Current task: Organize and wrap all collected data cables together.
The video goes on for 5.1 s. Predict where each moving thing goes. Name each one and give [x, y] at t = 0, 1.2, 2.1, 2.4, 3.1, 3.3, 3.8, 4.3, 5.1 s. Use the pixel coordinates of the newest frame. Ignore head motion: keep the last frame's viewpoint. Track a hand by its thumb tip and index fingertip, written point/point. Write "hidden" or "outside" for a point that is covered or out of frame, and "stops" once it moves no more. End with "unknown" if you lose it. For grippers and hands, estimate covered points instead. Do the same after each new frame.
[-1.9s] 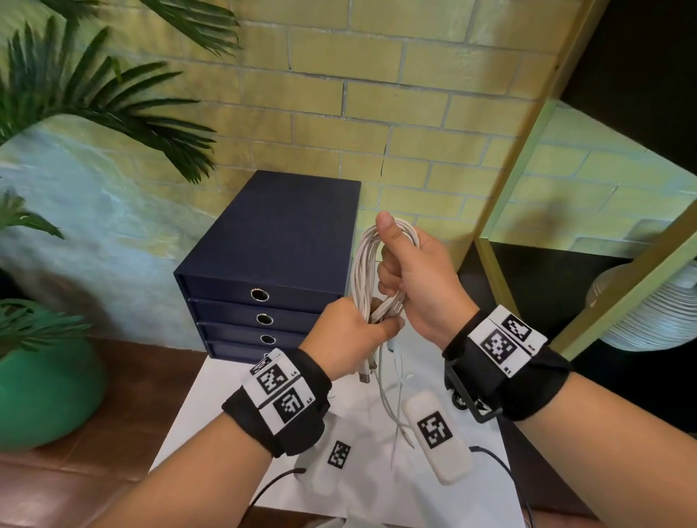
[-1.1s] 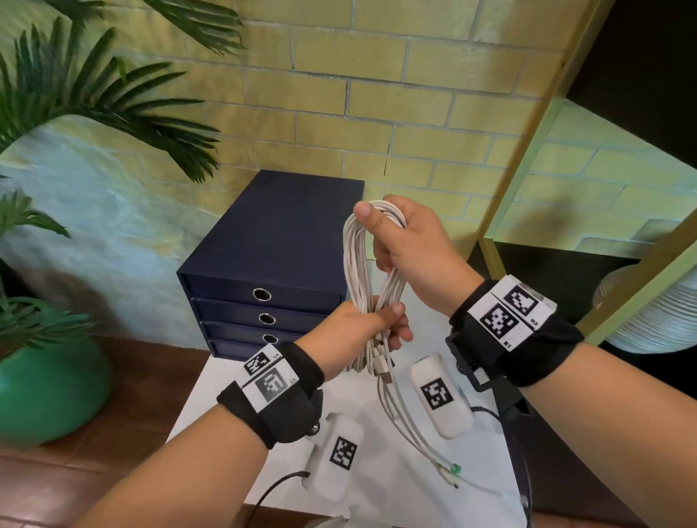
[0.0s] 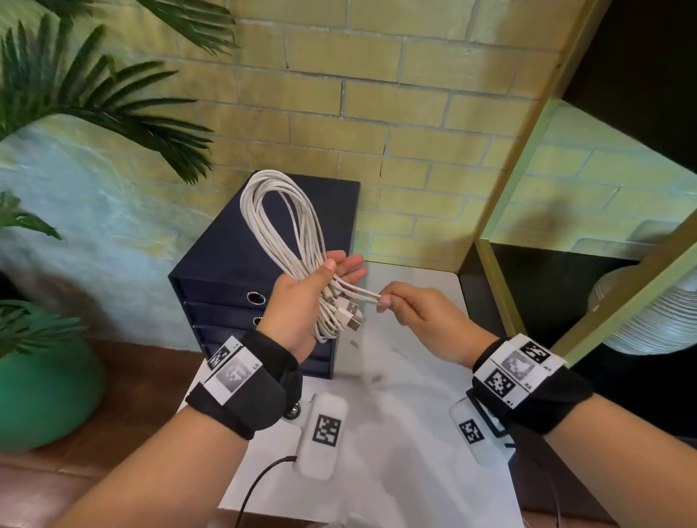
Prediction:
bundle of white data cables: [300, 253] [357, 313] [369, 343] [371, 348] [359, 330] [369, 337] [353, 327] [366, 334] [371, 341]
left hand: [332, 262]/[347, 255] [371, 314]/[364, 340] [385, 360]/[384, 363] [395, 346]/[387, 357] [374, 325]/[370, 342] [385, 334]/[377, 349] [367, 321]/[363, 338] [383, 331]/[375, 343] [389, 340]/[380, 352]
right hand: [383, 297]/[378, 312] [346, 341]/[355, 312] [389, 310]/[380, 298] [384, 309]/[380, 297] [399, 286]/[397, 275] [400, 283]/[401, 278] [401, 298]/[370, 281] [399, 296]/[399, 293] [400, 303]/[398, 301]

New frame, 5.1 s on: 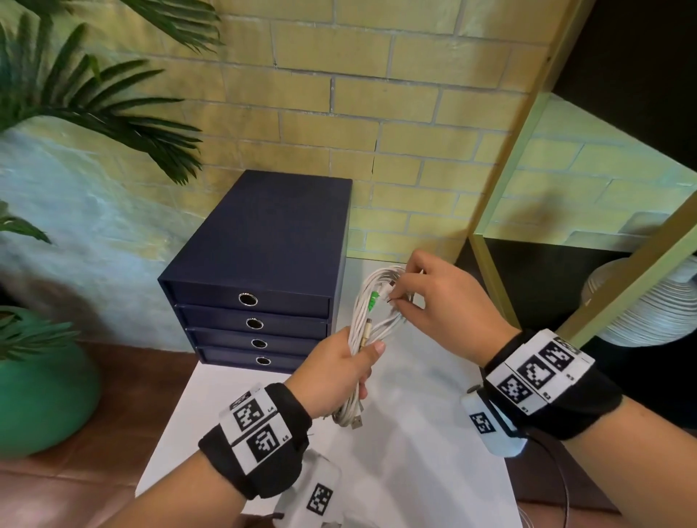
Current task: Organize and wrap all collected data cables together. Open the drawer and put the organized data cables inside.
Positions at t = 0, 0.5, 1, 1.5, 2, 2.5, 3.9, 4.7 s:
bundle of white data cables: [364, 341] [356, 336] [359, 361] [361, 353] [379, 260] [325, 296] [327, 333] [329, 338]
left hand: [382, 339]/[373, 351] [372, 335]/[363, 348] [389, 359]/[375, 367] [392, 352]/[376, 361] [327, 296]/[338, 300] [362, 292]/[358, 301] [344, 320]/[341, 327] [349, 309]/[365, 303]
right hand: [392, 302]/[390, 300] [396, 319]/[382, 259] [393, 341]/[363, 322] [391, 325]/[380, 320] [393, 292]/[399, 289] [336, 341]/[334, 303] [384, 282]/[375, 293] [348, 323]/[351, 313]

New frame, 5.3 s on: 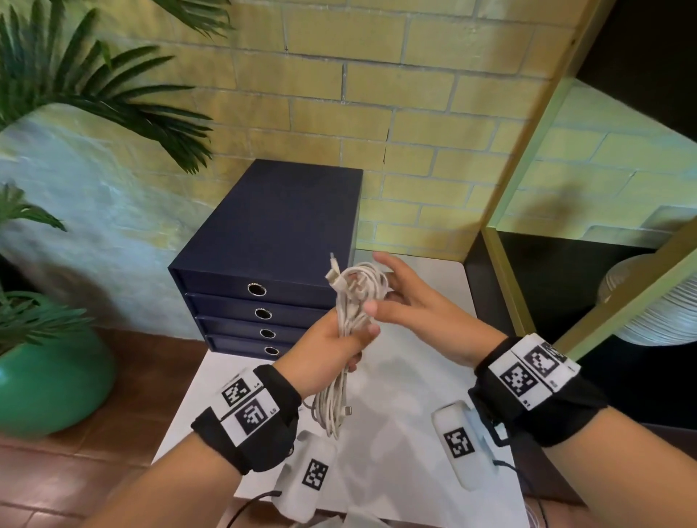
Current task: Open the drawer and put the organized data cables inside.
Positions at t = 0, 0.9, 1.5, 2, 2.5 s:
bundle of white data cables: [344, 337] [271, 369] [165, 355] [165, 344] [189, 314]
navy drawer with ring pull: [262, 312] [262, 312] [259, 321] [248, 330] [220, 362]
left hand: [378, 321]/[382, 319] [298, 339]/[294, 369] [189, 325]/[184, 354] [188, 312]/[191, 339] [213, 291]/[211, 313]
right hand: [360, 309]/[366, 257] [287, 294]/[278, 299] [241, 357]/[249, 319] [259, 355]/[259, 324] [225, 357]/[238, 378]

